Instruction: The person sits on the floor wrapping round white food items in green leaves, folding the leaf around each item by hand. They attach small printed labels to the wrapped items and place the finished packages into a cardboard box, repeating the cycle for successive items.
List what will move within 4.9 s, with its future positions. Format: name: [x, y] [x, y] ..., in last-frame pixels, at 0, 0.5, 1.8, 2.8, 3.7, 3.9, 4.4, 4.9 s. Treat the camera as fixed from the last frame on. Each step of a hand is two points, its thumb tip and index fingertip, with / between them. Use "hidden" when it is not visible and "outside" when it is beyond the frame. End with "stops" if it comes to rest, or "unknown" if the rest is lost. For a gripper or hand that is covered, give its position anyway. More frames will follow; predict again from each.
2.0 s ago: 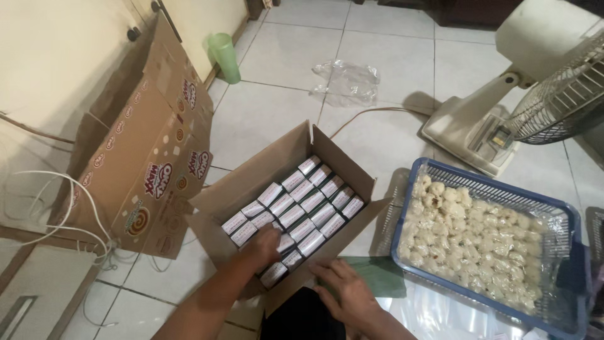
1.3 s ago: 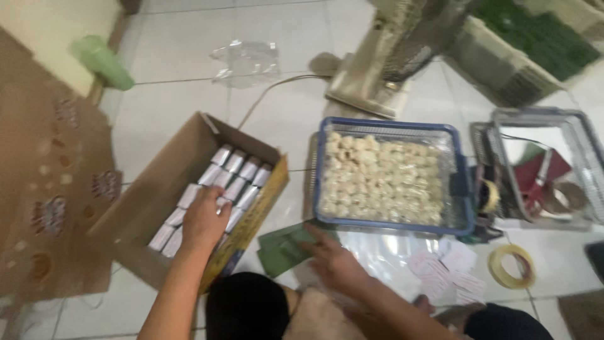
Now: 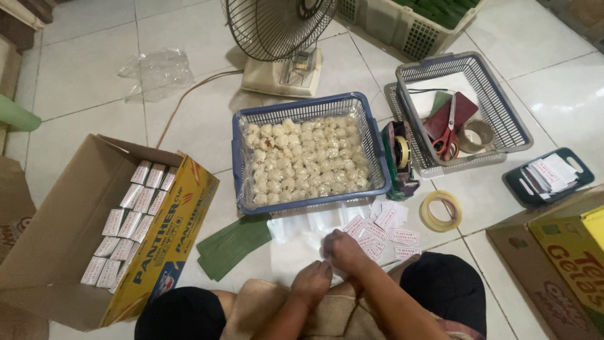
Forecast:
clear plastic sheet: [302, 240] [302, 240] [298, 243] [291, 136] [322, 210] [311, 218] [310, 230] [322, 233]
round white food ball: hidden hidden hidden [301, 150] [316, 216] [313, 220] [307, 231] [323, 234]
left hand: [329, 275]/[330, 272] [332, 274]/[334, 270] [282, 215]/[286, 214] [306, 162]/[309, 159] [301, 218]/[301, 200] [297, 218]/[306, 197] [318, 233]/[299, 209] [321, 234]/[311, 214]
right hand: [326, 256]/[324, 256] [338, 240]/[330, 233] [322, 245]/[321, 248] [319, 253]/[317, 248] [319, 231]/[327, 207] [315, 241]/[314, 225] [324, 242]/[333, 216] [327, 246]/[336, 219]

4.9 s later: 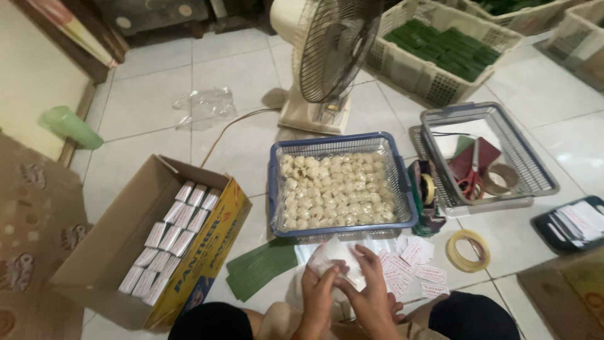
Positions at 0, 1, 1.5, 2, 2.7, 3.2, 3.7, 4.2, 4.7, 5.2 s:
green leaf wrapper: [261, 267] [264, 264] [274, 298] [330, 278] [348, 264] [349, 235] [373, 258] [358, 261] [329, 281] [316, 264]
clear plastic sheet: [337, 263] [359, 259] [314, 276] hidden hidden hidden hidden hidden hidden hidden
round white food ball: [338, 268] [364, 262] [320, 275] hidden hidden hidden hidden hidden hidden hidden
left hand: [335, 268]/[326, 247] [251, 275]/[242, 270] [287, 255]/[301, 254] [327, 255]/[326, 249] [332, 267]/[339, 244] [340, 246]/[330, 226] [338, 287]/[322, 276] [312, 272]/[309, 275] [315, 268]/[308, 269] [238, 262]/[245, 259]
right hand: [341, 281]/[352, 254] [369, 266]/[366, 255] [325, 274]/[323, 262] [343, 277]/[337, 262] [343, 274]/[346, 259] [347, 262]/[353, 237] [366, 268]/[368, 252] [352, 268]/[356, 248] [328, 283]/[322, 273] [323, 264]/[323, 241]

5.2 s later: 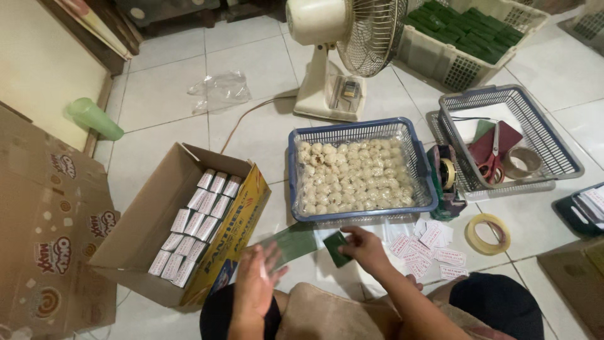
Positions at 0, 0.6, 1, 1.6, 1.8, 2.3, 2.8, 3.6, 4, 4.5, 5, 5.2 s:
green leaf wrapper: [338, 248] [349, 244] [337, 261] [324, 261] [323, 265] [321, 269] [326, 271] [326, 272] [315, 275] [321, 275] [326, 274] [326, 273]
left hand: [257, 248]/[263, 245] [349, 246]/[345, 229] [344, 263]/[338, 250] [327, 258]/[324, 246] [326, 261]/[323, 250] [324, 265]/[322, 253] [329, 266]/[327, 254] [328, 267]/[327, 256] [317, 271]/[315, 257] [324, 270]/[322, 259] [329, 269]/[327, 257] [330, 269]/[327, 258]
right hand: [338, 250]/[338, 229] [361, 248]/[361, 238] [350, 258]/[348, 254] [416, 238]/[435, 237] [419, 242]/[434, 239] [421, 241]/[429, 238] [393, 255]/[387, 247] [385, 256]/[381, 248] [389, 258]/[380, 246] [389, 256]/[384, 245] [384, 256]/[377, 244] [384, 252]/[381, 246]

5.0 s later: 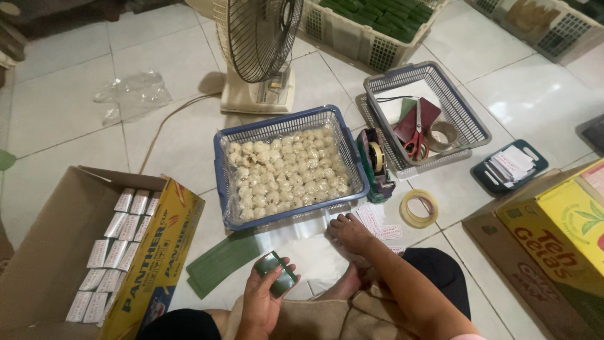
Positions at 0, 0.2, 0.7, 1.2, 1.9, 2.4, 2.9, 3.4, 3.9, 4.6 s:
green leaf wrapper: [276, 274] [276, 272] [272, 267] [271, 265] [275, 260] [307, 268] [311, 248] [312, 248] [300, 249] [219, 252]
small printed label: hidden hidden [296, 303] [279, 261] [276, 250] hidden hidden hidden hidden [215, 245]
piece of clear tape: hidden hidden hidden hidden hidden hidden [388, 188] [391, 185] [311, 242] hidden
left hand: [277, 268]/[275, 256] [279, 268]/[276, 257] [278, 262]/[269, 247] [281, 261]/[264, 240] [279, 262]/[268, 240] [294, 260]/[298, 257] [309, 256]/[305, 248] [315, 265]/[309, 262] [301, 259]/[295, 252] [218, 261]/[207, 244]
right hand: [334, 242]/[327, 232] [334, 238]/[331, 233] [295, 290]/[291, 289] [285, 253]/[284, 246] [285, 279]/[280, 246] [397, 175]/[403, 169] [390, 181]/[387, 181] [381, 192]/[385, 191] [313, 251]/[314, 237] [235, 256]/[229, 214]

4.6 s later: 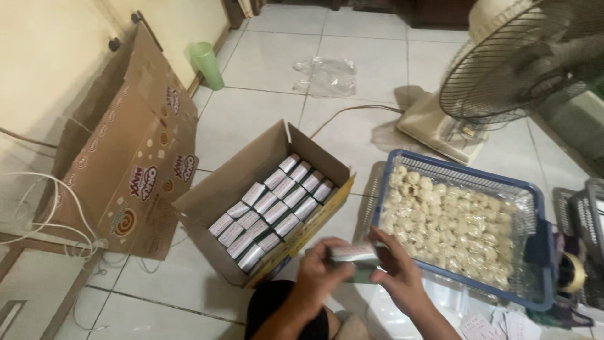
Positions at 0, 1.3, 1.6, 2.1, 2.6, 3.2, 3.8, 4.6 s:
green leaf wrapper: [354, 261] [263, 250] hidden hidden hidden hidden hidden hidden
clear plastic sheet: hidden hidden [415, 301] [415, 301] [415, 301] [422, 306] [395, 295] [395, 298]
left hand: [352, 269]/[345, 246] [281, 265]/[266, 249] [294, 210]/[288, 198] outside/[402, 331] [383, 324]/[386, 306] [413, 286]/[410, 282] outside outside
right hand: [370, 276]/[375, 230] [300, 284]/[296, 252] [382, 321]/[373, 298] [470, 326]/[470, 322] [434, 312]/[433, 308] [433, 309]/[432, 306] [429, 311]/[424, 305] [434, 304]/[440, 293]

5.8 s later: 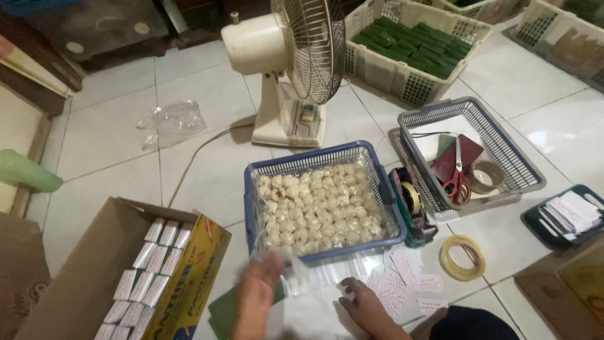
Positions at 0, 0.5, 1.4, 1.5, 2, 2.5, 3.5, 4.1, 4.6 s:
clear plastic sheet: [283, 271] [269, 184] [297, 223] [302, 241] [313, 296] [313, 281] [328, 296] [336, 285] [347, 277]
round white food ball: hidden [287, 191] [309, 234] [315, 255] [333, 288] [316, 311] [331, 301] [342, 288] [353, 278]
green leaf strip: [225, 312] [225, 312] [225, 312] [225, 312] [225, 312] [225, 312] [225, 312] [252, 292] [244, 297]
left hand: [261, 257]/[266, 252] [280, 194]/[278, 186] [308, 228]/[308, 224] [310, 254]/[304, 245] [303, 301]/[315, 280] [287, 295]/[303, 268] [317, 286]/[327, 279] [245, 301]/[233, 291] [235, 280]/[232, 284]
right hand: [341, 301]/[342, 284] [320, 297]/[321, 280] [329, 282]/[330, 279] [333, 281]/[339, 263] [329, 304]/[339, 271] [316, 324]/[311, 310] [331, 308]/[333, 282] [351, 292]/[345, 279] [359, 275]/[356, 273]

